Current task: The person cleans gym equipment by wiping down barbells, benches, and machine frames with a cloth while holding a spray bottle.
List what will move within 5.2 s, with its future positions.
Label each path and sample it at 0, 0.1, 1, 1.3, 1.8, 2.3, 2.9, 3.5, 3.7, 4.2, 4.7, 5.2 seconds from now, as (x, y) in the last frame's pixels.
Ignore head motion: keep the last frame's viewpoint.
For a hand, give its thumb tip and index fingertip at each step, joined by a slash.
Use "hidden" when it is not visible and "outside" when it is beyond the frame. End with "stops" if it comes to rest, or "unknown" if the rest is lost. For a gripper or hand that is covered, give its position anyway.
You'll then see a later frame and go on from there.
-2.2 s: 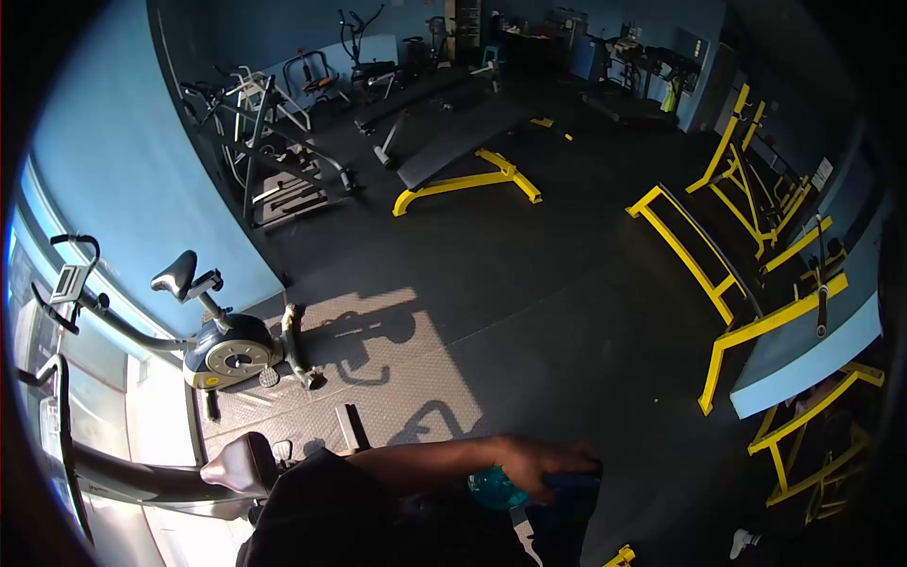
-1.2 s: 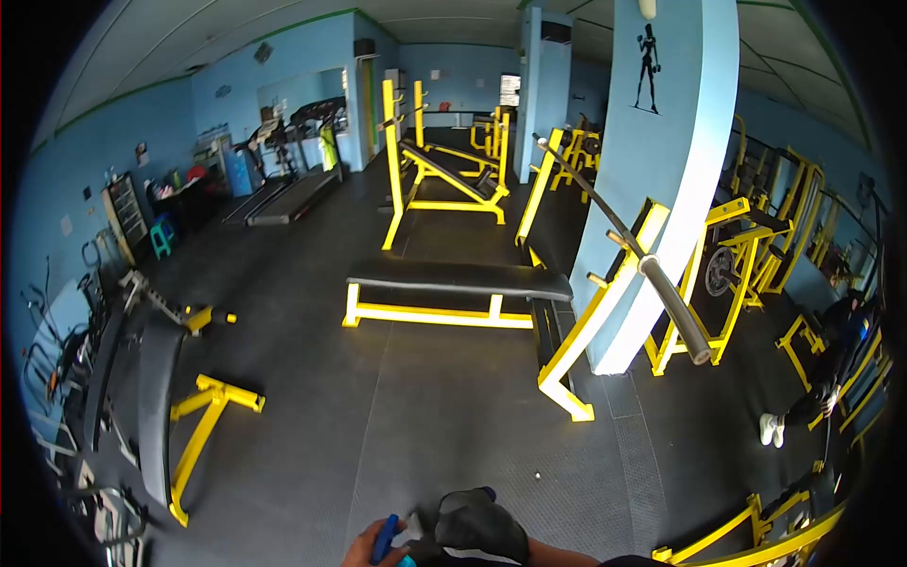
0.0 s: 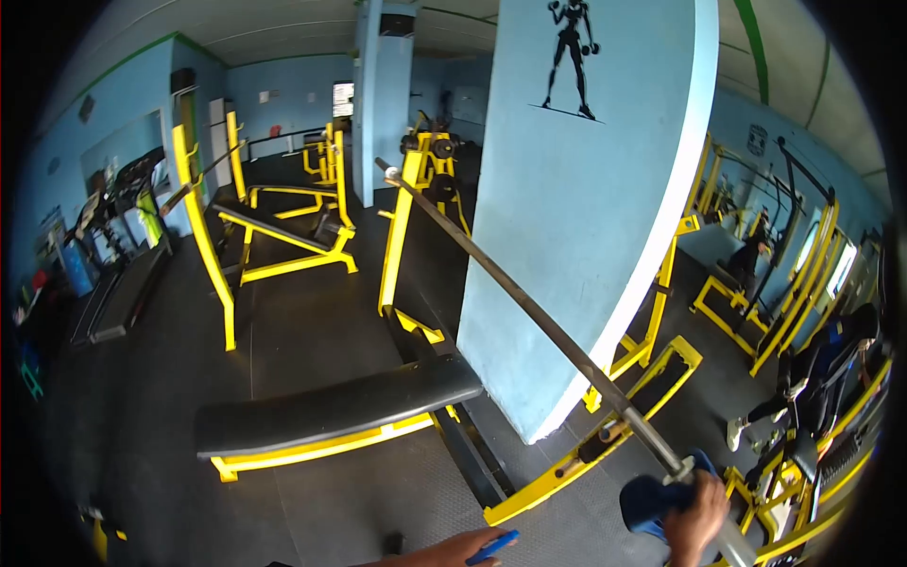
teal spray bottle with blue trigger: (488, 553) (486, 527) (504, 507) (509, 500) (461, 458) (406, 376) (453, 380) (434, 336) (413, 307) (357, 297) (338, 299) (341, 312)
blue and gray cleaning cloth: (658, 502) (700, 524) (693, 493) (690, 481) (711, 479) (617, 365) (587, 357) (552, 344) (491, 296) (404, 211) (388, 191) (379, 333)
left hand: (497, 564)/(505, 532) (493, 541)/(507, 513) unknown
right hand: (686, 503)/(711, 476) (712, 525)/(740, 501) unknown

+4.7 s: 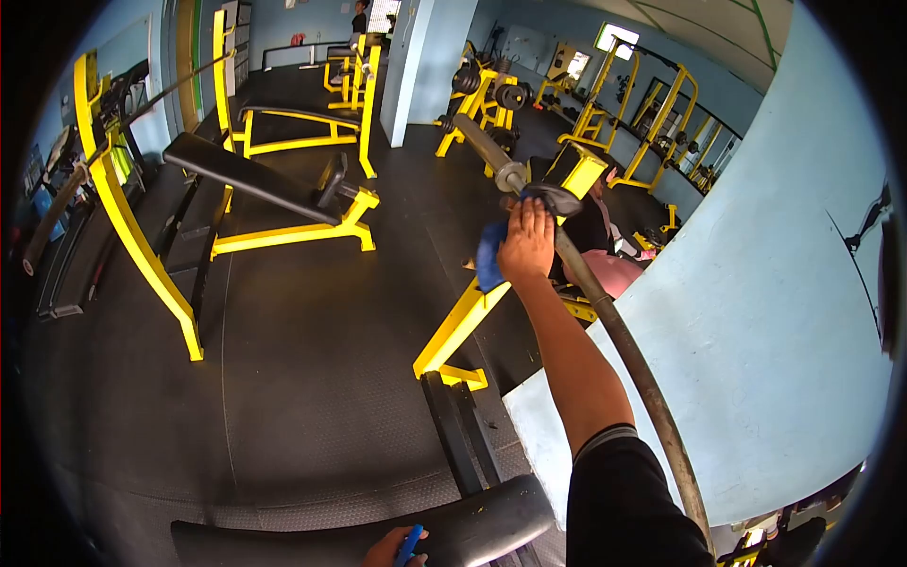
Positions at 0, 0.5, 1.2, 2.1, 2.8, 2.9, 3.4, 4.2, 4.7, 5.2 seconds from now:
teal spray bottle with blue trigger: (407, 551) outside outside hidden hidden hidden outside outside outside hidden
blue and gray cleaning cloth: (513, 235) outside outside outside hidden outside outside outside outside outside
left hand: (426, 560)/(415, 526) outside outside unknown
right hand: (507, 236)/(515, 206) (488, 544)/(469, 544) outside outside unknown

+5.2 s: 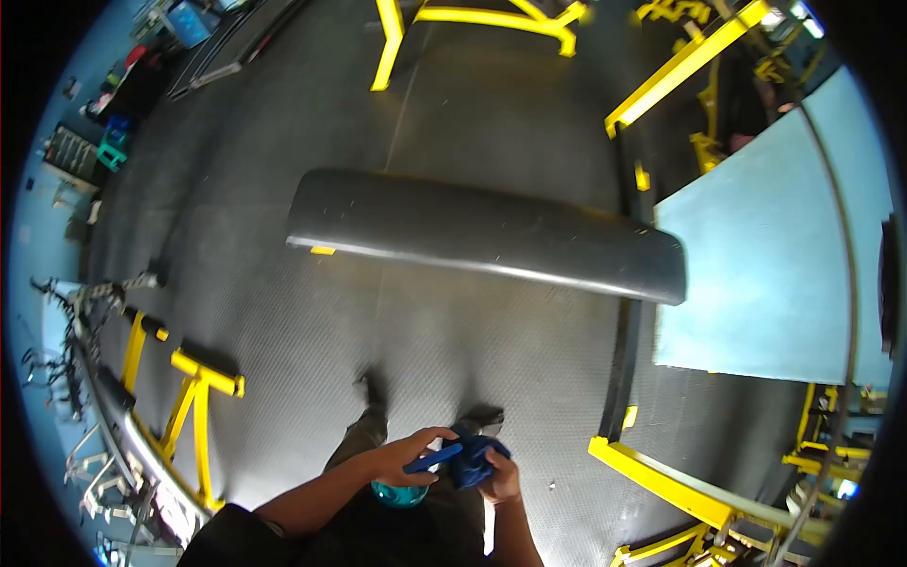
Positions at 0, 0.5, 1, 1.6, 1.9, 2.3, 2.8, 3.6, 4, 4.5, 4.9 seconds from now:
teal spray bottle with blue trigger: (410, 481) (206, 386) (248, 301) (377, 175) (451, 121) (518, 51) (477, 52) (619, 94) outside (615, 95) (569, 252)
blue and gray cleaning cloth: (472, 458) (259, 352) (312, 260) (469, 233) (539, 226) (545, 197) (653, 165) hidden hidden (555, 230) (603, 217)
left hand: (436, 480)/(454, 441) (225, 393)/(242, 348) (261, 318)/(298, 284) (390, 198)/(448, 206) (459, 145)/(516, 155) (521, 49)/(597, 119) (479, 73)/(554, 113) (624, 137)/(773, 327) outside/(839, 207) (664, 131)/(726, 215) (628, 300)/(650, 321)
right hand: (495, 449)/(475, 441) (280, 374)/(285, 356) (316, 252)/(332, 242) (466, 259)/(487, 298) (539, 258)/(538, 300) (561, 215)/(549, 194) (716, 204)/(698, 205) unknown

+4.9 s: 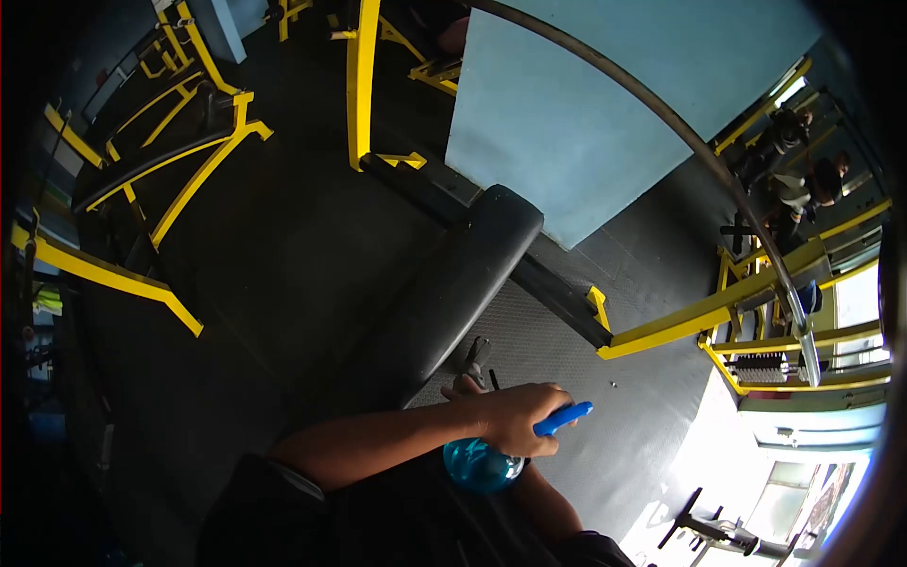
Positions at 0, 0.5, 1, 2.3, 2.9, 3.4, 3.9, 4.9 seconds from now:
teal spray bottle with blue trigger: (499, 452) (600, 285) (518, 248) (465, 326) (466, 322) (454, 365) (450, 378) (388, 460)
blue and gray cleaning cloth: (478, 380) (586, 280) (553, 285) (497, 196) (507, 206) (481, 219) (468, 238) (420, 305)
left hand: (551, 452)/(567, 414) (646, 282)/(653, 270) (546, 241)/(546, 220) (486, 323)/(473, 305) (487, 315)/(472, 300) (471, 356)/(456, 344) (458, 374)/(447, 364) (394, 454)/(378, 444)
right hand: (519, 393)/(463, 377) (550, 249)/(544, 238) (542, 286)/(533, 273) (488, 185)/(494, 195) (496, 202)/(508, 194) (469, 232)/(468, 213) (449, 257)/(446, 232) (396, 319)/(405, 297)

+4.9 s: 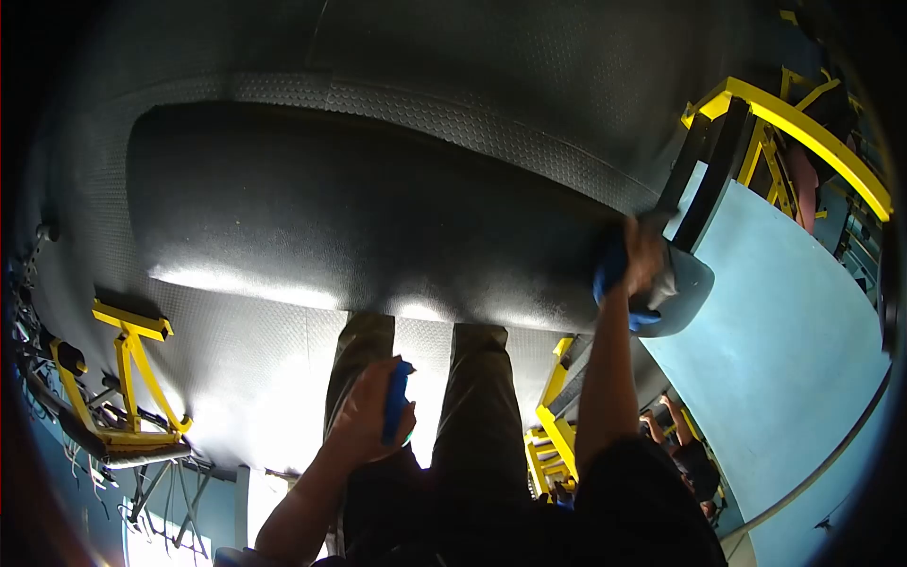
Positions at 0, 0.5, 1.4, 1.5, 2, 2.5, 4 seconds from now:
teal spray bottle with blue trigger: (393, 411) (409, 405) (306, 415) (297, 404) (216, 442) (133, 357) (104, 313)
blue and gray cleaning cloth: (633, 279) (614, 280) (529, 290) (569, 264) (506, 244) (414, 224) (156, 144)
left hand: (410, 408)/(400, 362) (430, 416)/(430, 372) (325, 400)/(313, 356) (314, 399)/(309, 364) (228, 435)/(221, 405) (143, 356)/(144, 326) (109, 318)/(112, 288)
right hand: (599, 235)/(628, 235) (584, 240)/(624, 239) (493, 290)/(525, 265) (540, 236)/(580, 229) (433, 183)/(488, 173) (372, 177)/(414, 167) (146, 117)/(165, 107)

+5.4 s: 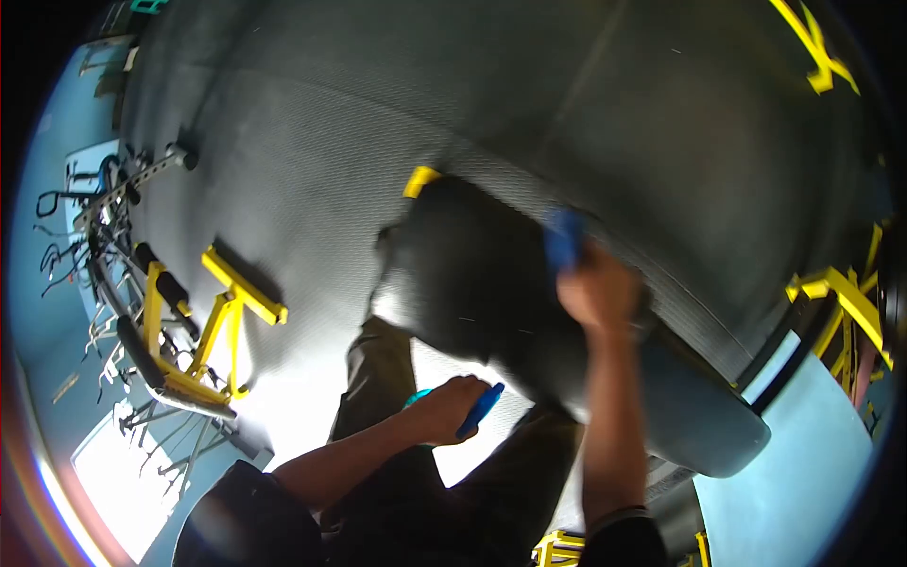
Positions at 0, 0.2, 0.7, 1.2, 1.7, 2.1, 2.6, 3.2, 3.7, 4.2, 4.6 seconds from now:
teal spray bottle with blue trigger: (451, 410) (586, 470) (701, 475) (694, 466) (688, 492) (650, 496) (341, 393) (235, 376) (255, 479) outside (343, 566)
blue and gray cleaning cloth: (584, 262) (669, 327) (728, 400) (766, 427) (727, 477) (644, 453) (486, 365) (305, 209) (403, 532) (402, 553) (407, 528)
left hand: (476, 425)/(488, 388) (601, 473)/(612, 446) (702, 475)/(710, 449) (694, 470)/(696, 446) (687, 498)/(690, 473) (652, 502)/(657, 478) (354, 393)/(365, 357) (237, 361)/(241, 335) (269, 482)/(281, 473) outside outside
right hand: (559, 258)/(578, 259) (666, 323)/(669, 329) (728, 396)/(728, 387) (771, 426)/(768, 427) (734, 476)/(732, 472) (659, 463)/(666, 461) (502, 384)/(510, 381) (304, 270)/(336, 206) (425, 542)/(422, 525) (403, 555)/(409, 553) (407, 536)/(419, 532)

